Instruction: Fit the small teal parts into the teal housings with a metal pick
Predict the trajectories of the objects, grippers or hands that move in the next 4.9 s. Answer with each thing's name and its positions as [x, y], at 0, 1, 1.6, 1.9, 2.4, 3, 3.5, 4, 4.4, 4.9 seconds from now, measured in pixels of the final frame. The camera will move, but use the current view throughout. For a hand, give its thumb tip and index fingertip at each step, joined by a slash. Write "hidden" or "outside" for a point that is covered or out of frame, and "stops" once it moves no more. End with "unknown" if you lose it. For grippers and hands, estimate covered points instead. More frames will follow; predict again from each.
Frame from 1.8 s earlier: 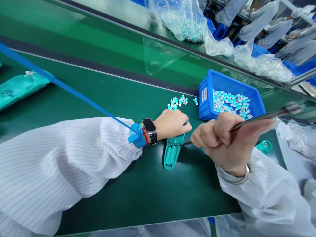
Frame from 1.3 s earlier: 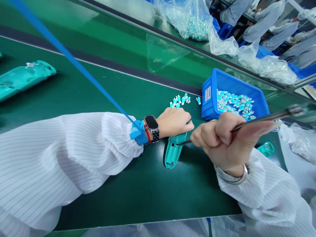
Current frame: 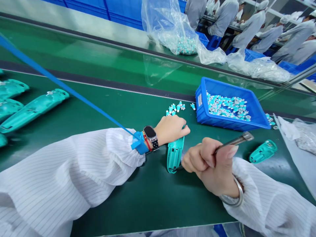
metal pick: [217, 151] [226, 148] [227, 149] [224, 155] [218, 158] [221, 160] [214, 189] [195, 124] [178, 117] [198, 111]
teal plastic housing: [175, 149] [177, 146] [179, 147] [178, 146] [178, 145] [179, 146] [180, 145] [172, 162] [177, 165] [174, 156]
left hand: [187, 127]/[179, 132] [188, 125]/[180, 131] [189, 125]/[182, 131] [188, 125]/[181, 131] [187, 125]/[181, 130] [188, 124]/[181, 131] [187, 124]/[182, 129] [184, 136]/[178, 139] [192, 148]/[183, 146] [202, 150]/[188, 149]
right hand: [235, 143]/[212, 165] [242, 138]/[220, 161] [238, 140]/[219, 163] [231, 152]/[216, 171] [225, 151]/[211, 169] [219, 155]/[210, 174] [199, 178]/[194, 191] [181, 114]/[183, 117] [168, 119]/[170, 116] [179, 117]/[187, 116]

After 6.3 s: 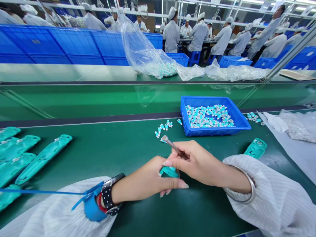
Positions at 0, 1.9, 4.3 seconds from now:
metal pick: [178, 151] hidden [196, 139]
teal plastic housing: [169, 172] outside hidden
teal plastic housing: [255, 149] hidden [176, 167]
left hand: [190, 187]/[174, 186] [45, 196]/[28, 195] [175, 142]/[172, 146]

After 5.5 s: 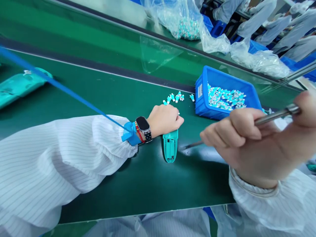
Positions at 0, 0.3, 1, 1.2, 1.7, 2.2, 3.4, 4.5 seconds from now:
metal pick: [242, 128] [221, 145] [221, 152] [217, 151] [223, 150] [218, 144] [209, 119] [235, 134]
teal plastic housing: [170, 140] [171, 140] [171, 139] [168, 138] [169, 137] [173, 137] [174, 143] [179, 157]
small teal and white part: hidden hidden hidden hidden hidden hidden [185, 112] [200, 150]
left hand: [178, 117]/[171, 121] [178, 117]/[172, 120] [177, 117]/[171, 121] [176, 117]/[170, 121] [177, 119]/[170, 121] [181, 117]/[174, 120] [187, 131]/[181, 129] [202, 186]/[183, 179]
right hand: [279, 86]/[248, 135] [247, 118]/[235, 151] [272, 119]/[238, 165] [270, 110]/[226, 157] unknown

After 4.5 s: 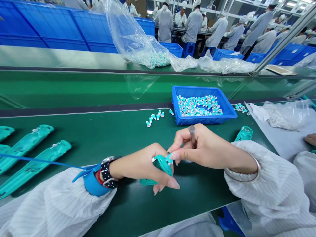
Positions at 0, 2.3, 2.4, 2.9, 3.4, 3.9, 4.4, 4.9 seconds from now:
metal pick: [193, 138] [186, 129] [187, 127] [186, 127] [192, 135] [186, 134] [184, 136] [189, 129]
teal plastic housing: [243, 135] [173, 157] [174, 156] [173, 157] [172, 157] stops
left hand: [179, 190]/[164, 188] [183, 140]/[176, 140] [183, 140]/[175, 139] [181, 139]/[174, 140] [179, 134]/[175, 139] [180, 137]/[175, 139] [177, 135]/[173, 139] [177, 135]/[173, 138]
right hand: [167, 163]/[174, 161] [193, 108]/[191, 133] [199, 103]/[193, 132] [196, 107]/[194, 134] [197, 126]/[197, 145] [187, 128]/[188, 145] [185, 131]/[189, 150] [191, 122]/[195, 143]

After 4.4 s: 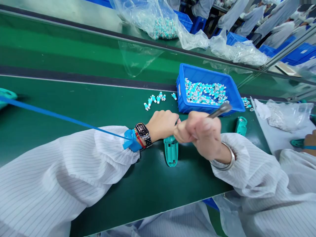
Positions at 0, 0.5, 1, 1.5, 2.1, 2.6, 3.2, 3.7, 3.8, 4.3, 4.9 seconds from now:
metal pick: [201, 124] [208, 116] [207, 119] [217, 116] [202, 137] [197, 139] [203, 138] [211, 153] [208, 145] stops
right hand: [208, 117]/[201, 140] [217, 106]/[209, 134] [214, 110]/[207, 134] [217, 110]/[215, 134] [205, 132]/[206, 150] [204, 134]/[201, 153] [209, 137]/[204, 155] [208, 154]/[200, 165] [210, 154]/[203, 164] [208, 150]/[203, 163] [210, 148]/[204, 162]

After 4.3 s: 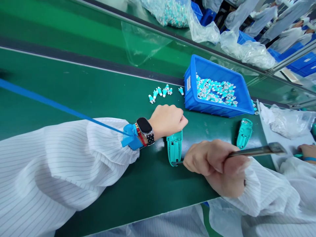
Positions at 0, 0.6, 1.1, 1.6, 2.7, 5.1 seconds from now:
metal pick: [231, 155] [232, 155] [236, 159] [222, 145] [200, 139] [157, 143]
teal plastic housing: [174, 144] [174, 144] [174, 144] [174, 146] [209, 146] [271, 139]
left hand: [182, 117]/[175, 122] [182, 117]/[175, 122] [182, 117]/[176, 122] [180, 118]/[173, 124] [165, 119]/[159, 118] [107, 150]/[112, 146]
right hand: [242, 161]/[220, 171] [248, 160]/[221, 170] [251, 167]/[222, 172] [227, 130]/[220, 154] [185, 139]/[182, 139] [155, 146]/[155, 148]

